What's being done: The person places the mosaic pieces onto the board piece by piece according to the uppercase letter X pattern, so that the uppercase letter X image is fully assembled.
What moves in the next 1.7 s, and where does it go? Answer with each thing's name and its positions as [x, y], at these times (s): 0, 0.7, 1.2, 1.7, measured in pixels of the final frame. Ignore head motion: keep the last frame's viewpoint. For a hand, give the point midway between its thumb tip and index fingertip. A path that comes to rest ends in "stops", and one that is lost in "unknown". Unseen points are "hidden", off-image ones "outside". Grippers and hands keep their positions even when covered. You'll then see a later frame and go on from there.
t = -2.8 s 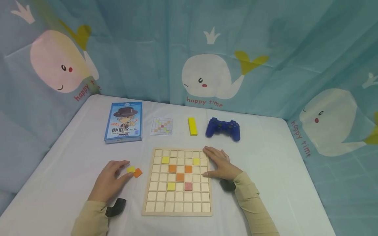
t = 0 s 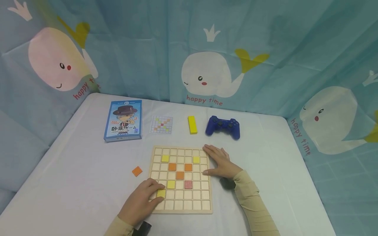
orange square mosaic tile: [137, 171] [137, 171] [138, 172] [176, 184]
left hand: [159, 196] [133, 173] [134, 174] [173, 188]

